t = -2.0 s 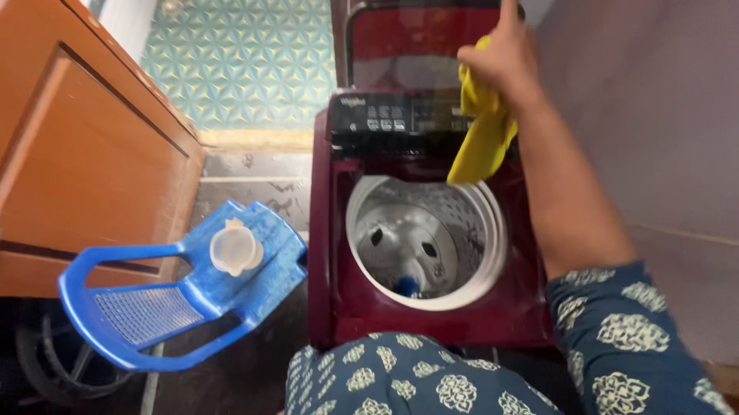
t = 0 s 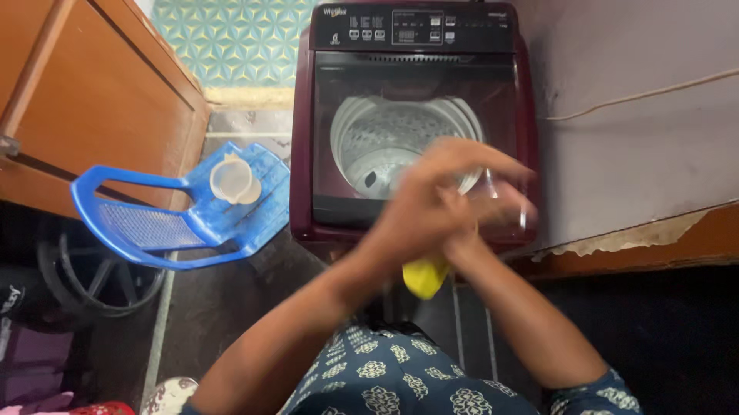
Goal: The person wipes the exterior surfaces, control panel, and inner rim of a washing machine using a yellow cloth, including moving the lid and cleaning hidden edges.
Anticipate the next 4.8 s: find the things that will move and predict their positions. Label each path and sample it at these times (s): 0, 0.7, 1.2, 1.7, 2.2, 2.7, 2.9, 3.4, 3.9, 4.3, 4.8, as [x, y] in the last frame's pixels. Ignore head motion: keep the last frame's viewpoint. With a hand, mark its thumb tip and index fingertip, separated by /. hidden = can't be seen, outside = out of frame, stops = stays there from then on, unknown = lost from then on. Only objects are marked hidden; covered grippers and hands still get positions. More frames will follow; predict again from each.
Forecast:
yellow cloth: [425, 274] [447, 130] [487, 77] [462, 62] [330, 55] [454, 78] [406, 73] [347, 62] [466, 54] [338, 57] [506, 79]
left hand: [461, 175]/[459, 157] [356, 148]/[338, 117] [347, 127]/[334, 101] [342, 124]/[330, 96] [344, 126]/[331, 101] [313, 109]/[285, 80] [317, 110]/[276, 71] [317, 110]/[293, 75] [324, 113]/[311, 77] [329, 108]/[311, 76] [325, 102]/[309, 76]
right hand: [410, 209]/[417, 194] [411, 126]/[436, 99] [450, 56]/[493, 48] [430, 40]/[457, 23] [300, 75]/[295, 63] [431, 100]/[427, 88] [379, 101]/[371, 84] [328, 83]/[318, 63] [441, 30]/[463, 20] [310, 66]/[314, 59] [490, 49]/[510, 48]

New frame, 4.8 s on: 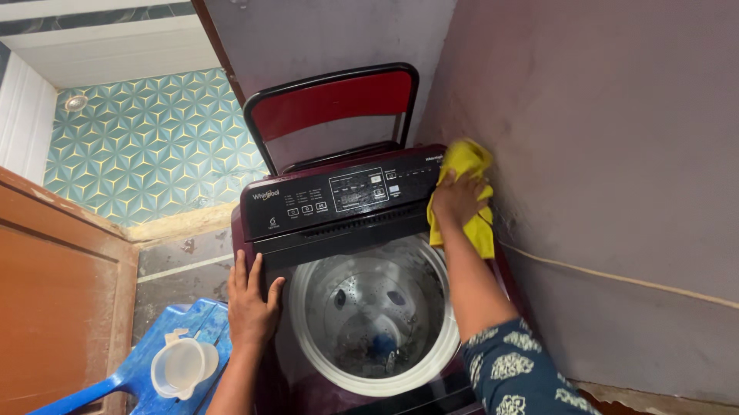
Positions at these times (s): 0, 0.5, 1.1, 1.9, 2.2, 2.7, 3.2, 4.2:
yellow cloth: [464, 196] [266, 215] [435, 182] [344, 298] [364, 338] [389, 343] [361, 350] [405, 325]
left hand: [282, 280]/[258, 255] [280, 289]/[240, 262] [287, 283]/[251, 261] [306, 291]/[295, 267] [313, 289]/[303, 267] [364, 313]/[363, 289] [336, 269]/[335, 267] [282, 254]/[251, 231]
right hand: [441, 172]/[460, 165] [234, 234]/[235, 210] [408, 172]/[420, 149] [370, 234]/[355, 240] [386, 255]/[385, 263] [414, 271]/[413, 233] [388, 309]/[386, 278] [366, 260]/[367, 228]

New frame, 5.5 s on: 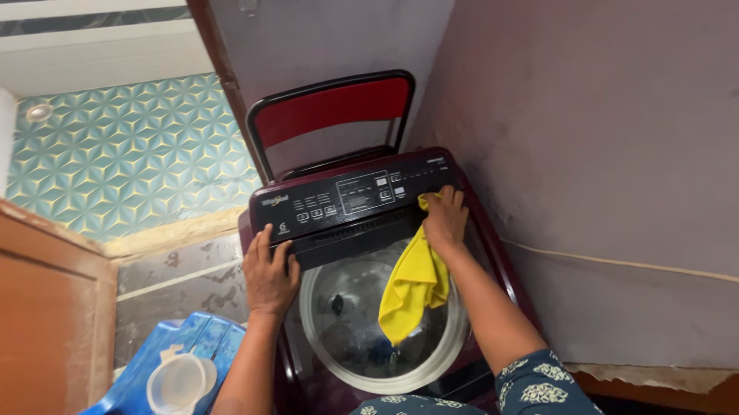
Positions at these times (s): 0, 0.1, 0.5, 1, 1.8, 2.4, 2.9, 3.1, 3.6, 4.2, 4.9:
yellow cloth: [416, 277] [423, 271] [425, 266] [357, 233] [349, 220] [346, 223] [353, 227] [349, 230] [373, 225] [379, 244] [394, 249]
left hand: [292, 258]/[288, 241] [290, 256]/[287, 241] [268, 246]/[239, 231] [268, 247]/[253, 231] [275, 251]/[257, 232] [278, 252]/[259, 232] [276, 254]/[256, 231] [275, 254]/[256, 232] [278, 238]/[260, 215] [275, 250]/[251, 233] [273, 250]/[260, 236]
right hand: [430, 217]/[425, 198] [442, 215]/[440, 194] [416, 206]/[433, 191] [293, 236]/[269, 227] [278, 212]/[262, 198] [272, 219]/[261, 202] [280, 206]/[279, 186] [279, 210]/[272, 191] [306, 188]/[304, 166] [315, 203]/[330, 181] [332, 206]/[345, 183]

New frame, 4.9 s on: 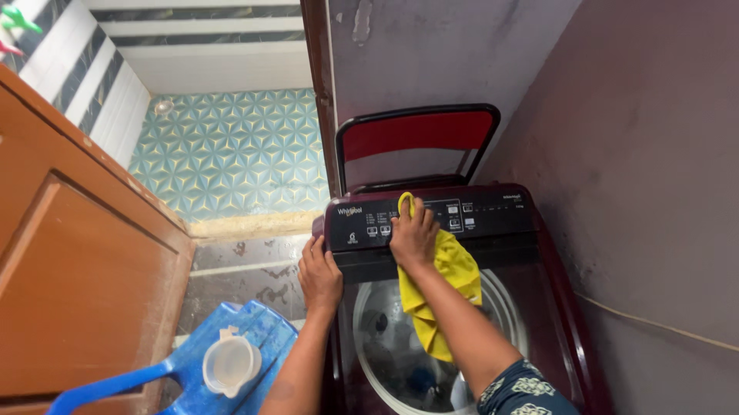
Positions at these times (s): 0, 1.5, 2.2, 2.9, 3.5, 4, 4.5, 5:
yellow cloth: [446, 272] [458, 251] [473, 258] [475, 245] [414, 239] [483, 253] [481, 290] [490, 268]
left hand: [330, 255]/[320, 240] [324, 250]/[317, 230] [350, 255]/[341, 230] [347, 243]/[334, 218] [346, 237]/[327, 207] [341, 238]/[317, 212] [340, 238]/[318, 213] [344, 244]/[322, 218]
right hand: [390, 221]/[406, 200] [386, 223]/[388, 202] [411, 228]/[419, 204] [442, 196]/[455, 176] [346, 229]/[347, 205] [486, 187]/[498, 173] [487, 219]/[514, 211] [510, 191]/[515, 189]

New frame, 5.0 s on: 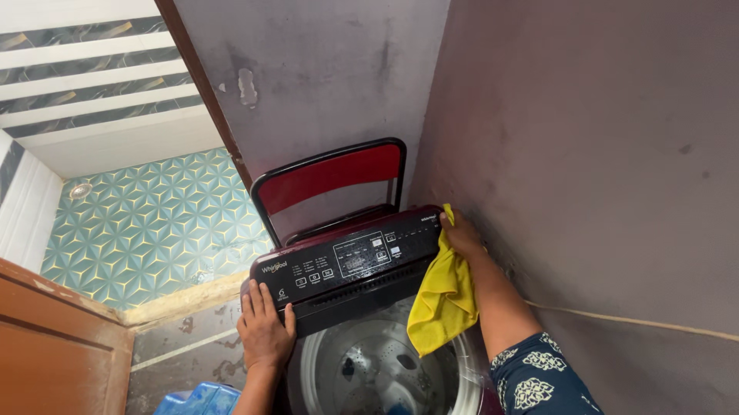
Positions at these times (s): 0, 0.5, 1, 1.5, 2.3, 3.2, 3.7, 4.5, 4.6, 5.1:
yellow cloth: [445, 294] [451, 292] [451, 280] [413, 242] [343, 260] [383, 267] [437, 267] [387, 288] [432, 275] [373, 283]
left hand: [289, 308]/[260, 286] [292, 305]/[263, 283] [295, 307]/[264, 284] [294, 307]/[263, 284] [297, 307]/[266, 284] [292, 310]/[263, 285] [291, 307]/[263, 281] [269, 299]/[251, 279] [267, 302]/[251, 283] [258, 306]/[248, 288]
right hand: [444, 216]/[450, 212] [452, 208]/[458, 211] [432, 199]/[434, 199] [322, 227]/[331, 228] [251, 274]/[248, 269] [327, 226]/[342, 234] [401, 242]/[397, 226] [334, 313]/[323, 291] [382, 280]/[384, 249] [294, 285]/[309, 252]

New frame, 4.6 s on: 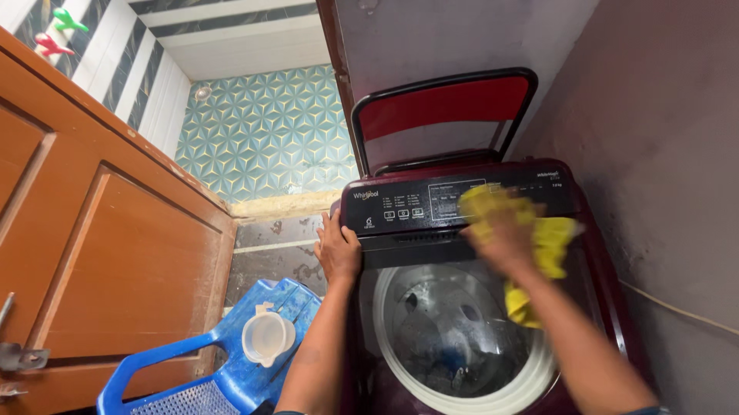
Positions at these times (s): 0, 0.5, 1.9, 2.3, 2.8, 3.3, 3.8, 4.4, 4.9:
yellow cloth: [525, 240] [456, 233] [569, 239] [570, 240] [568, 238] [504, 215] [419, 230] [426, 190] [391, 181]
left hand: [346, 228]/[334, 207] [338, 230]/[331, 211] [352, 235]/[335, 215] [351, 236]/[334, 216] [349, 236]/[332, 216] [366, 240]/[332, 218] [345, 235]/[334, 219] [332, 237]/[318, 221] [330, 237]/[316, 220]
right hand: [466, 232]/[475, 200] [375, 218]/[395, 188] [525, 203]/[553, 185] [524, 203]/[552, 184] [525, 196]/[552, 179] [442, 192]/[468, 166] [389, 282]/[372, 257] [361, 185]/[380, 167] [331, 196]/[339, 187]

